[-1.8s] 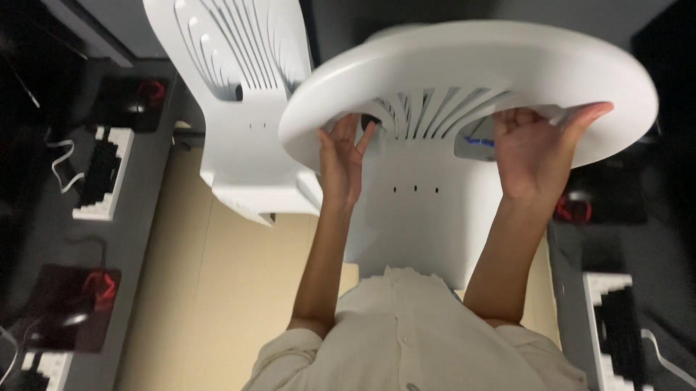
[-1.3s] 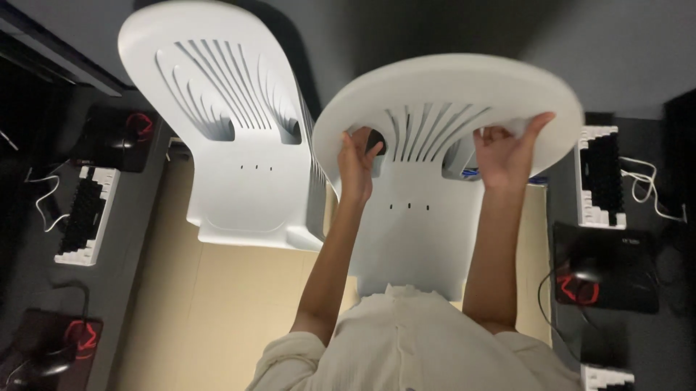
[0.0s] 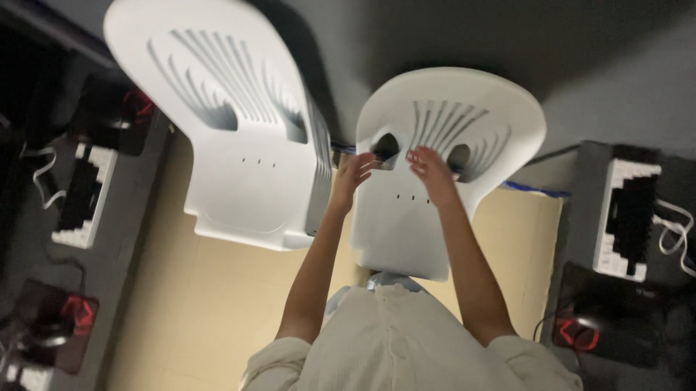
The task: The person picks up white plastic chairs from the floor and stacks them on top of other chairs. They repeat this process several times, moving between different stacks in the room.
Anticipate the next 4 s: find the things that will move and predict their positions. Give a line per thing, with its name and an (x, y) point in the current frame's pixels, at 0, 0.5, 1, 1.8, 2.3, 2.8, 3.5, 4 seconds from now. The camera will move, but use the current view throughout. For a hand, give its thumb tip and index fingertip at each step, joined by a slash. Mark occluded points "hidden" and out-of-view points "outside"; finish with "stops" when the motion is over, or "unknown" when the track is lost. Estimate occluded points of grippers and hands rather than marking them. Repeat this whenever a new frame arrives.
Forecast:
left hand: (354, 157)/(369, 154) (241, 243)/(252, 233) outside outside (384, 364)/(376, 361) outside (404, 365)/(396, 362) outside
right hand: (424, 151)/(418, 149) (279, 215)/(277, 212) outside outside outside outside outside outside

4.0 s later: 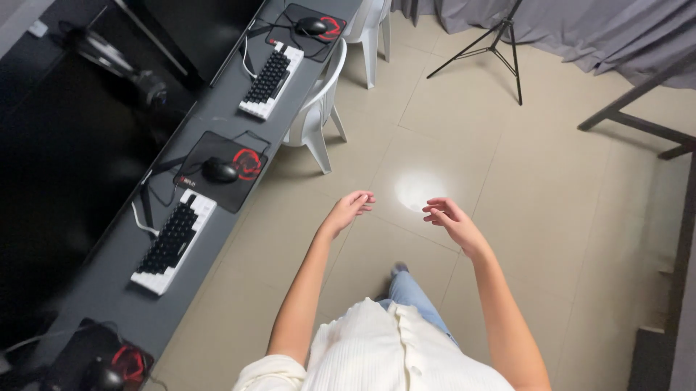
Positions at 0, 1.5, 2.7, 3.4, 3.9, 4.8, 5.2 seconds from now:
white plastic chair: (310, 111) (321, 130) (342, 128) (354, 90) stops
white plastic chair: (370, 27) (370, 27) (370, 27) (370, 27) (385, 13) (383, 43) (387, 54)
left hand: (364, 195)/(371, 194) (328, 93)/(335, 85) (374, 136)/(371, 142) (387, 18)/(387, 19) outside (390, 25)/(392, 30) (391, 46)/(388, 50)
right hand: (434, 209)/(427, 203) outside (400, 82)/(387, 85) outside outside (403, 14)/(398, 9) (402, 27)/(401, 26)

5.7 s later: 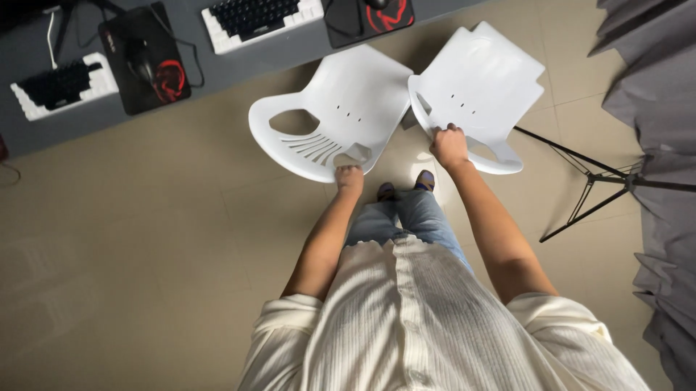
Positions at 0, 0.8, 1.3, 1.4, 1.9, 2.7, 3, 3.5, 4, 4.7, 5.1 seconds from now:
white plastic chair: (337, 123) (308, 144) (308, 144) (308, 144) (308, 144) (308, 144) (308, 144) (308, 144) (308, 144) (313, 147) (304, 162)
white plastic chair: (459, 114) (429, 151) (433, 165) (432, 171) (440, 184) (439, 202) (436, 187) (402, 186) (391, 182) (408, 203) (402, 212)
left hand: (357, 174)/(355, 168) (378, 199)/(374, 193) (422, 209)/(406, 192) (431, 210)/(420, 197) (451, 219)/(449, 209) (433, 225)/(432, 214) (404, 243)/(406, 231) (324, 280)/(329, 258) (357, 220)/(361, 214) (316, 204)/(315, 192) (293, 214)/(293, 213)
right hand: (435, 144)/(439, 137) (422, 186)/(427, 190) (438, 211)/(444, 207) (441, 218)/(444, 214) (460, 243)/(453, 240) (444, 245)/(444, 265) (427, 256)/(432, 270) (363, 287)/(384, 299) (379, 240)/(382, 260) (390, 229)/(387, 247) (395, 247)/(395, 266)

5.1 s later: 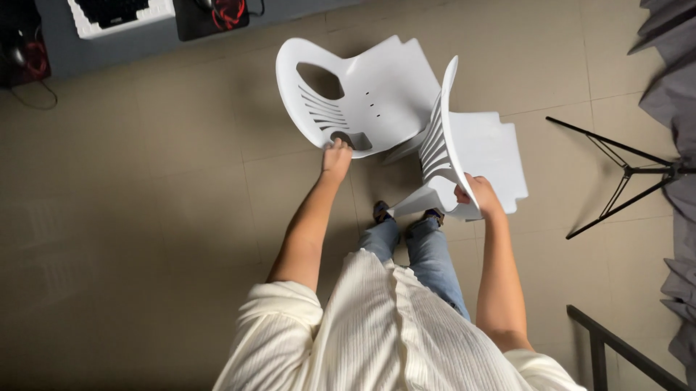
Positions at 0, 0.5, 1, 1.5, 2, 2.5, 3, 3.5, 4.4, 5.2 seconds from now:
white plastic chair: (357, 109) (351, 124) (351, 124) (351, 124) (351, 124) (351, 124) (351, 124) (351, 124) (326, 138) (200, 166)
white plastic chair: (457, 161) (459, 195) (489, 234) (555, 255) (509, 242) (353, 142) (322, 123) (329, 123) (303, 126) (164, 169)
left hand: (345, 153)/(346, 152) (377, 176)/(367, 172) (484, 231)/(484, 228) (540, 265)/(537, 269) (476, 257)/(478, 232) (313, 156)/(311, 141) (281, 142)/(279, 132) (291, 143)/(286, 127) (273, 140)/(270, 141) (182, 209)/(160, 213)
right hand: (463, 175)/(462, 195) (472, 210)/(473, 228) (483, 233)/(479, 257) (539, 260)/(520, 281) (484, 232)/(478, 256) (326, 151)/(341, 176) (293, 138)/(308, 156) (308, 153)/(314, 153) (275, 67)/(272, 84) (152, 121)/(148, 140)

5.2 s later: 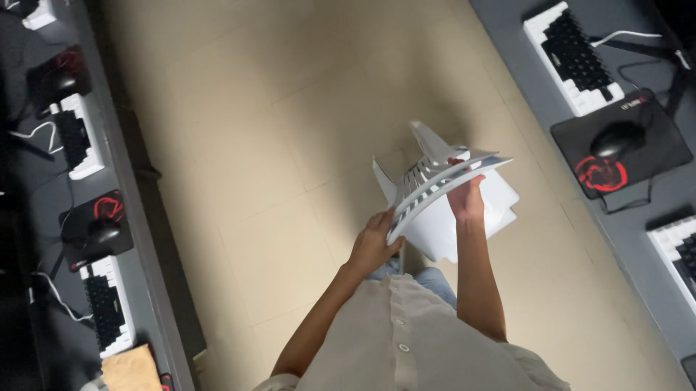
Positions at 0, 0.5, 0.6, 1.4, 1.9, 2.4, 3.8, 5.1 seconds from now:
white plastic chair: (428, 190) (332, 122) (315, 103) outside outside outside (614, 168) outside
white plastic chair: (437, 200) (359, 136) (346, 120) outside outside outside (543, 203) outside
left hand: (406, 241)/(393, 212) (340, 175)/(339, 169) (327, 151)/(311, 147) outside outside outside (394, 249)/(419, 186) outside
right hand: (485, 174)/(456, 160) (403, 91)/(378, 84) (388, 76)/(368, 69) outside outside outside (686, 156)/(604, 100) outside

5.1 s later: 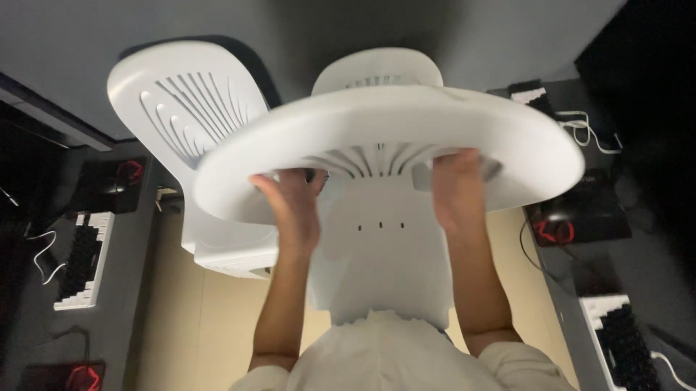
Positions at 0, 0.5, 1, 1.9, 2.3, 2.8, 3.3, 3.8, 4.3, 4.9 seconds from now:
white plastic chair: (381, 195) (370, 143) (383, 95) (396, 121) (388, 130) (384, 134) (383, 119) stops
white plastic chair: (381, 195) (370, 141) (383, 93) (395, 119) (388, 129) (384, 133) (384, 118) stops
left hand: (250, 182)/(275, 141) (320, 80)/(297, 85) outside (368, 63)/(351, 79) (365, 82)/(349, 96) (356, 87)/(342, 94) (360, 88)/(356, 77) (363, 42)/outside (369, 57)/(355, 11) (384, 142)/(382, 120)
right hand: (480, 149)/(458, 114) (444, 34)/(425, 23) outside (436, 34)/(425, 58) (424, 56)/(415, 77) (417, 68)/(413, 75) (406, 89)/(412, 75) (392, 27)/outside (372, 41)/outside (390, 143)/(404, 118)

